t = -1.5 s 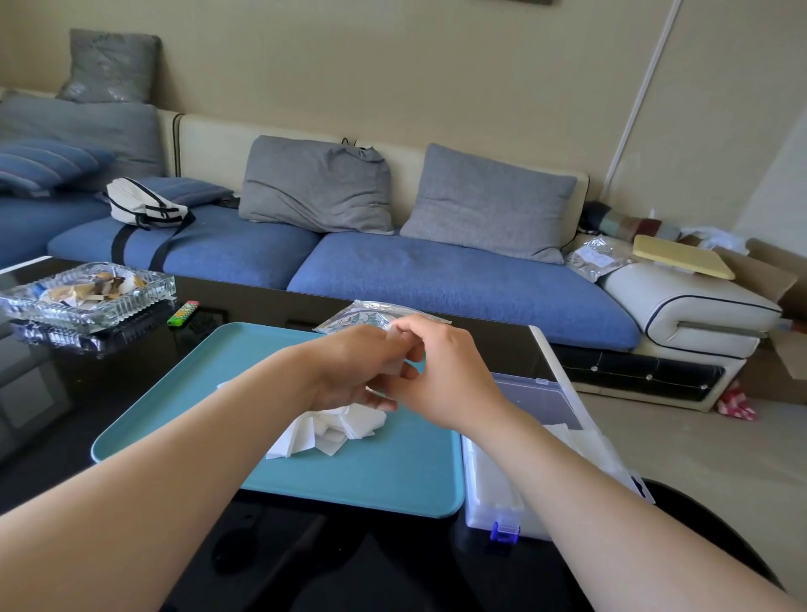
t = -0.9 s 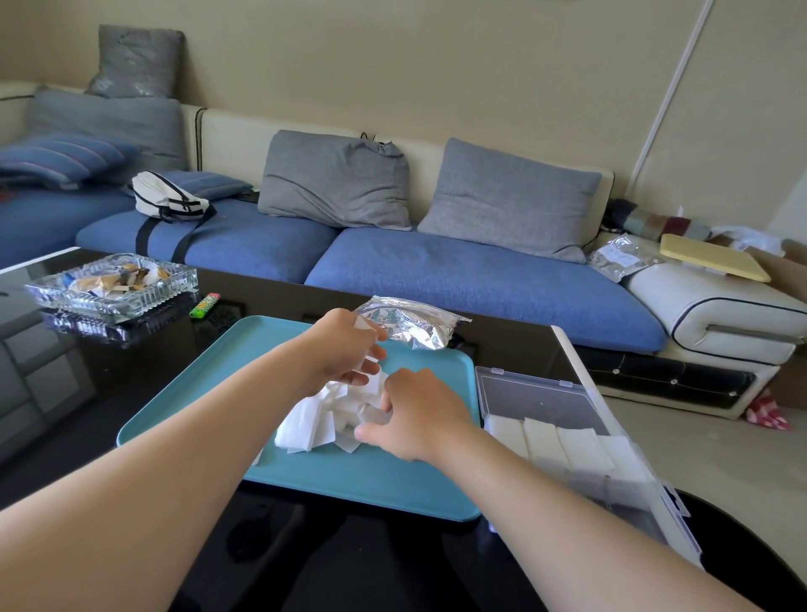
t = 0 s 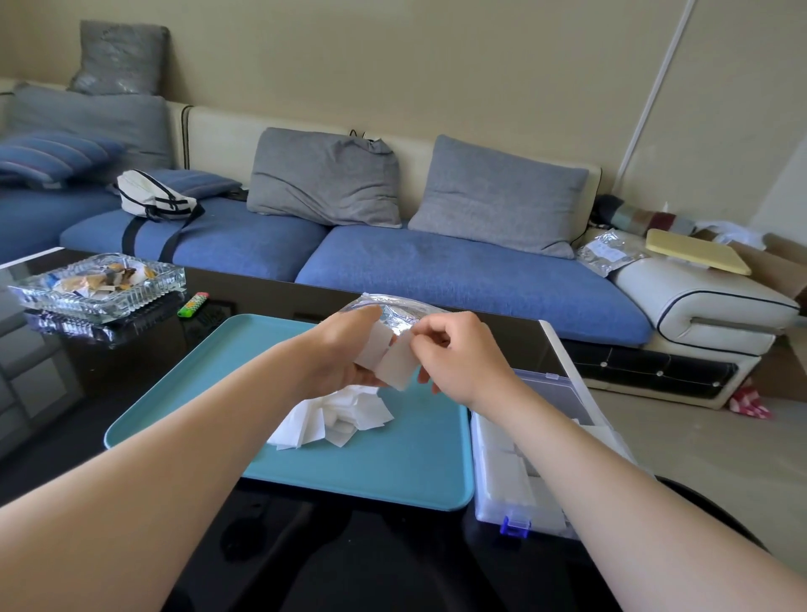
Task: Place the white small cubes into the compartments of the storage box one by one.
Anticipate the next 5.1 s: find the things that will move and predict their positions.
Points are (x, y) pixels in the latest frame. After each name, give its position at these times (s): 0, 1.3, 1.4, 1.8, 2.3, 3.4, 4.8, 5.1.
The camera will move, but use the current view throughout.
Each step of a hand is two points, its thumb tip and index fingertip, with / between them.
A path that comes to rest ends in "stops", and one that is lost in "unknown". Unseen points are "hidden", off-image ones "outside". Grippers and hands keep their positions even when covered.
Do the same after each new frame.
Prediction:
stack of white square pads: (383, 352) (407, 349) (411, 343) (466, 383) (550, 475) (544, 499) stops
left hand: (378, 314)/(395, 341) (435, 356)/(436, 369) (431, 363)/(440, 373) (464, 409)/(455, 395) (531, 486)/(535, 476) (472, 404)/(476, 419) (359, 366)/(351, 376) (358, 337)/(339, 360)
right hand: (420, 339)/(405, 348) (392, 384)/(398, 351) (418, 363)/(399, 346) (473, 357)/(457, 366) (573, 457)/(548, 454) (559, 427)/(525, 417) (377, 426)/(385, 405) (406, 390)/(397, 402)

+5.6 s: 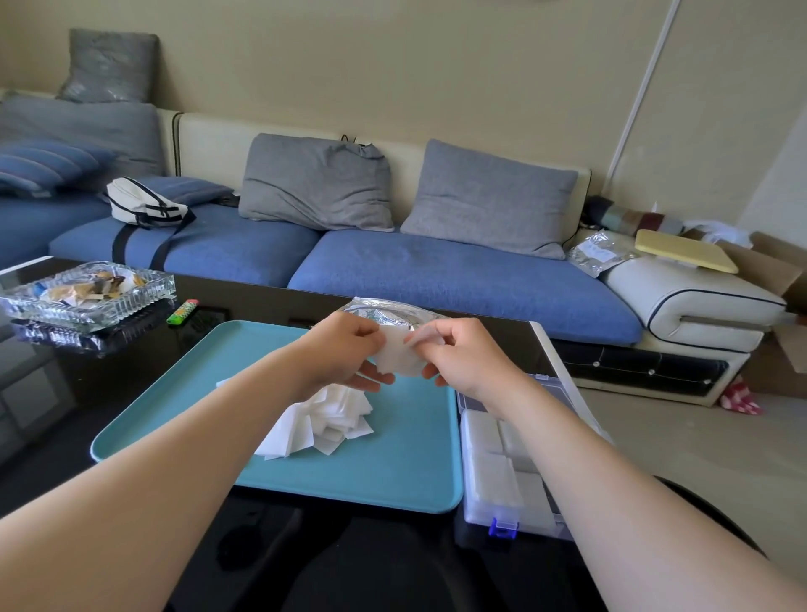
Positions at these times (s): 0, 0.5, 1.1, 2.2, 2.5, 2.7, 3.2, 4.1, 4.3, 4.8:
stack of white square pads: (398, 352) (415, 357) (409, 358) (410, 353) (408, 348) (410, 357) (410, 359) (414, 364) (415, 359) (411, 339)
left hand: (379, 338)/(391, 353) (393, 355)/(409, 358) (389, 340)/(407, 357) (392, 339)/(406, 343) (375, 341)/(391, 341) (388, 349)/(405, 359) (392, 346)/(410, 360) (399, 365)/(431, 365) (392, 368)/(428, 364) (387, 357)/(418, 349)
right hand: (422, 343)/(404, 348) (425, 366)/(425, 347) (420, 351)/(418, 347) (444, 365)/(420, 350) (454, 343)/(432, 339) (438, 333)/(421, 340) (433, 333)/(420, 331) (422, 339)/(415, 337) (430, 334)/(418, 335) (444, 314)/(441, 309)

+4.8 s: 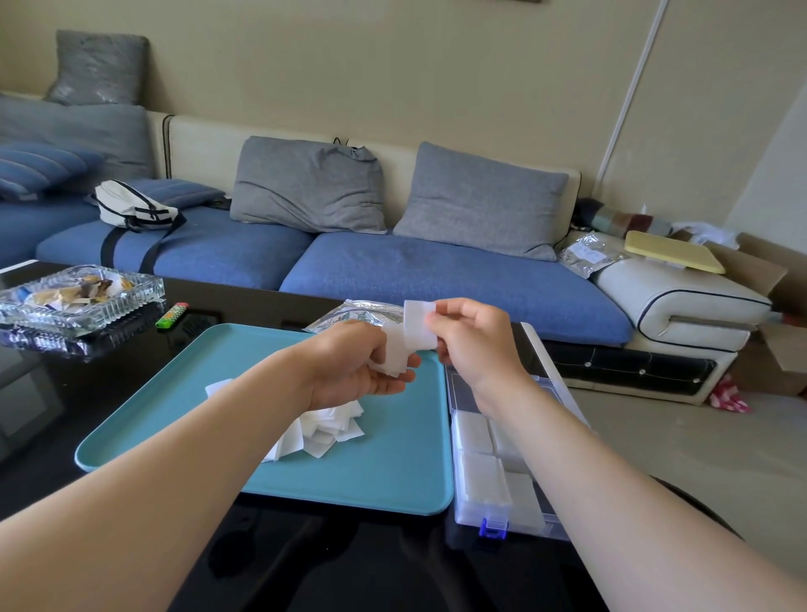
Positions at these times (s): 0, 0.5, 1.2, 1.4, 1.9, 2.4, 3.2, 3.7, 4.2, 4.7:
stack of white square pads: (401, 341) (398, 343) (383, 358) (384, 358) (386, 355) (392, 345) (455, 367) (488, 387) (523, 481) (521, 502)
left hand: (376, 359)/(408, 351) (389, 342)/(413, 343) (416, 347)/(419, 355) (417, 357)/(418, 359) (418, 359)/(425, 356) (409, 369)/(422, 374) (491, 383)/(493, 393) (515, 422)/(530, 423) (486, 485)/(496, 476) (478, 489)/(492, 474)
right hand: (433, 316)/(430, 310) (380, 369)/(394, 318) (378, 384)/(378, 319) (365, 392)/(373, 324) (366, 389)/(367, 314) (399, 367)/(380, 339) (455, 409)/(458, 385) (505, 382)/(484, 383) (535, 453)/(511, 455) (526, 479)/(532, 464)

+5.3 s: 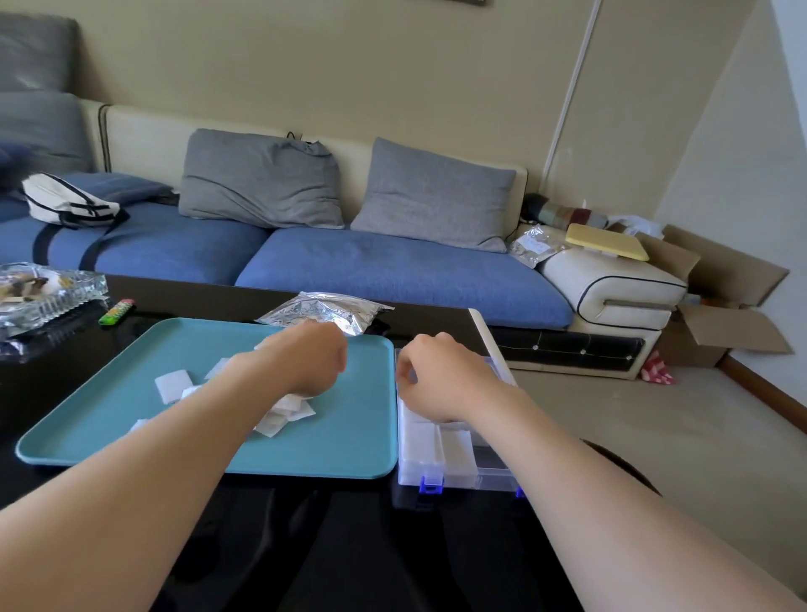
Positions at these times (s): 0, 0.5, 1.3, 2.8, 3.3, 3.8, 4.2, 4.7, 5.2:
stack of white square pads: hidden hidden hidden (264, 331) (276, 339) (287, 347) (300, 346) (298, 325) (300, 330)
left hand: (319, 362)/(332, 375) (259, 376)/(261, 361) (268, 364)/(268, 374) (256, 319)/(277, 313) (244, 335)/(263, 318) (284, 300)/(302, 332) (301, 317)/(325, 337) (302, 313)/(311, 315) (288, 329)/(317, 324)
right hand: (413, 378)/(407, 384) (290, 387)/(307, 383) (309, 363)/(290, 360) (227, 408)/(251, 398) (225, 410)/(242, 394) (299, 338)/(299, 333) (304, 322)/(306, 321) (317, 349)/(317, 326) (314, 321)/(315, 306)

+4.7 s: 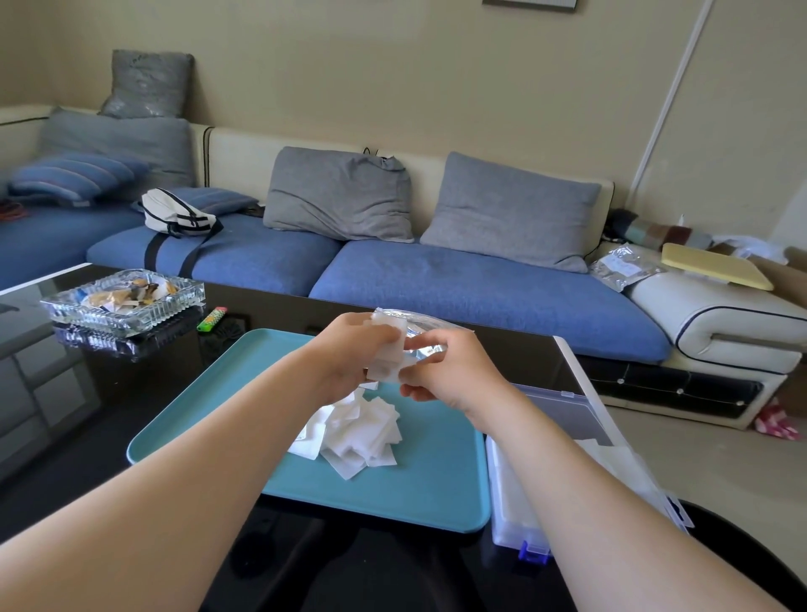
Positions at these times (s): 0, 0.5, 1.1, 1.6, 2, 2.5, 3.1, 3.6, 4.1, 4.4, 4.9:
stack of white square pads: (387, 350) (390, 356) (385, 367) (381, 369) (380, 364) (423, 359) (524, 395) (551, 418) (557, 413) (559, 425) (575, 499)
left hand: (392, 338)/(400, 340) (379, 355)/(406, 349) (411, 370)/(418, 362) (411, 360)/(421, 358) (415, 357)/(411, 354) (450, 408)/(455, 385) (534, 425)/(533, 420) (570, 422)/(573, 430) (567, 421)/(592, 437) (565, 425)/(594, 443) (528, 495)/(553, 504)
right hand: (406, 377)/(407, 352) (407, 348)/(408, 333) (373, 393)/(374, 340) (362, 390)/(362, 341) (374, 382)/(383, 356) (439, 356)/(420, 354) (544, 385)/(525, 380) (543, 445)/(547, 429) (547, 439)/(553, 425) (557, 408)/(552, 412) (585, 489)/(575, 476)

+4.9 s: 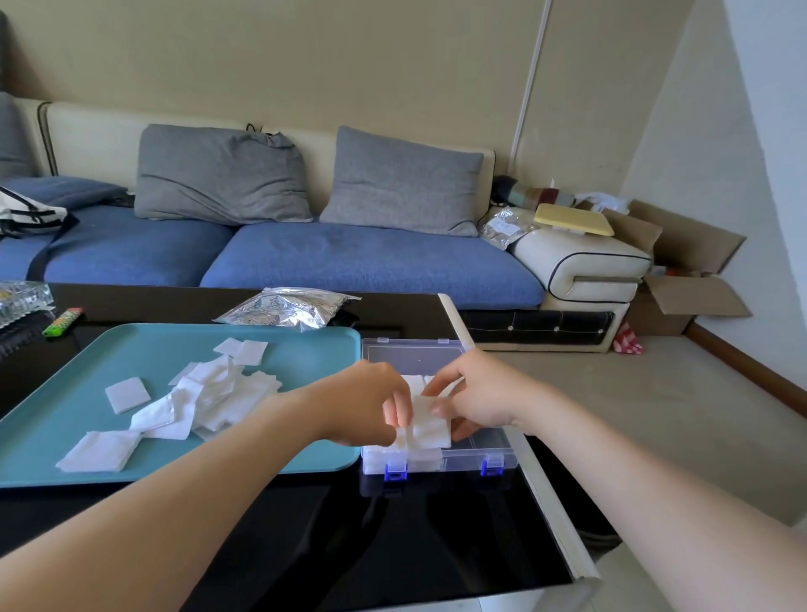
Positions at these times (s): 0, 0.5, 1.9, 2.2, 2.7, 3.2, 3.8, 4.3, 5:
stack of white square pads: (430, 421) (419, 439) hidden (423, 420) hidden hidden hidden hidden hidden
stack of white square pads: hidden hidden hidden hidden (279, 405) (274, 366) (283, 330) (286, 324) (287, 322)
left hand: (384, 425)/(407, 428) (390, 449)/(405, 426) (196, 370)/(183, 368) (218, 386)/(188, 376) (202, 372)/(210, 353) (225, 314)/(235, 317) (278, 305)/(281, 319) (263, 333)/(278, 315) (279, 305)/(302, 307)
right hand: (435, 411)/(426, 402) (422, 428)/(431, 418) (253, 400)/(267, 376) (252, 388)/(254, 373) (294, 389)/(302, 379) (281, 356)/(287, 351) (294, 311)/(296, 308) (322, 305)/(304, 301) (292, 295)/(289, 293)

